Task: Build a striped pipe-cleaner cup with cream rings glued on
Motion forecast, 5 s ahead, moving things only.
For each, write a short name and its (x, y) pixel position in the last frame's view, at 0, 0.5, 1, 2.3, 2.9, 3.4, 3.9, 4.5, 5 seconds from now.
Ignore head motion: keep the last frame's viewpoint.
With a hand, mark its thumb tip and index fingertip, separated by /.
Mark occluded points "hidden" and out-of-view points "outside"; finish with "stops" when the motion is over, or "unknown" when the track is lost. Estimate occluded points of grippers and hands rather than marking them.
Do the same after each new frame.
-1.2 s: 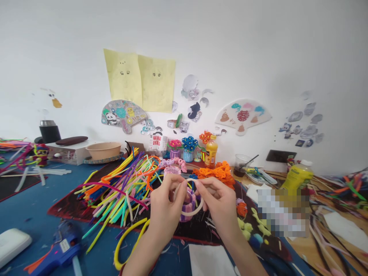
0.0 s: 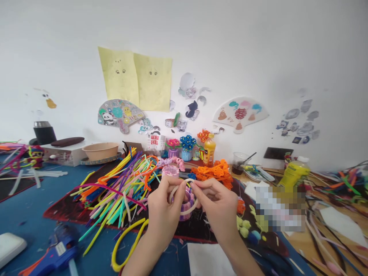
cream pipe-cleaner ring: (186, 212) (185, 212) (185, 210) (188, 199) (188, 212) (189, 214) (189, 213) (182, 211) (188, 211)
left hand: (184, 185)/(183, 191) (182, 183)/(181, 188) (181, 182)/(180, 186) (181, 183)/(182, 185) (183, 181)/(181, 187) (184, 182)/(181, 187) (183, 181)/(181, 187) (178, 178)/(176, 184) (183, 183)/(182, 189)
right hand: (192, 185)/(193, 189) (191, 186)/(192, 186) (193, 185)/(192, 184) (195, 184)/(194, 185) (194, 182)/(194, 183) (193, 182)/(193, 184) (193, 183)/(193, 184) (186, 182)/(188, 183) (196, 188)/(195, 188)

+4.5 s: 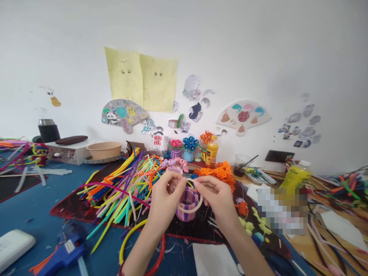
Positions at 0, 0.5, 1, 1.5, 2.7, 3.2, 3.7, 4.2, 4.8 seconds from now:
cream pipe-cleaner ring: (189, 212) (196, 212) (198, 207) (198, 210) (194, 212) (192, 209) (192, 208) (193, 210) (194, 207)
left hand: (185, 179)/(183, 185) (191, 184)/(190, 190) (192, 184)/(192, 190) (192, 185)/(191, 190) (195, 184)/(192, 191) (194, 185)/(191, 191) (195, 185)/(191, 191) (194, 185)/(191, 192) (191, 184)/(190, 190)
right hand: (193, 183)/(194, 184) (203, 189)/(201, 189) (207, 192)/(204, 193) (206, 190)/(203, 192) (202, 190)/(201, 193) (200, 191)/(200, 191) (204, 189)/(200, 191) (208, 182)/(202, 191) (200, 189)/(199, 190)

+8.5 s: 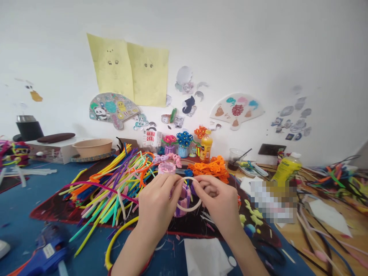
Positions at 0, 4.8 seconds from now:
cream pipe-cleaner ring: (188, 210) (181, 201)
left hand: (181, 182)/(181, 183) (169, 187)/(172, 189)

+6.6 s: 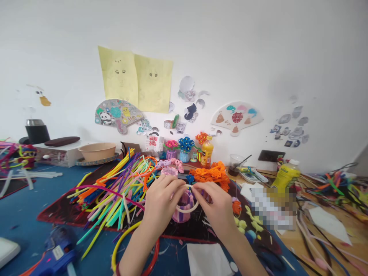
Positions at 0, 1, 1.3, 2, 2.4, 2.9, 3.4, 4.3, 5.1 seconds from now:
cream pipe-cleaner ring: (187, 211) (191, 220) (191, 221) (191, 219) (191, 219) (191, 221) (192, 220) (193, 225) (193, 221)
left hand: (185, 186)/(186, 187) (189, 191)/(189, 194) (189, 191)/(189, 194) (188, 190)/(189, 194) (188, 191)/(190, 194) (190, 191)/(191, 195) stops

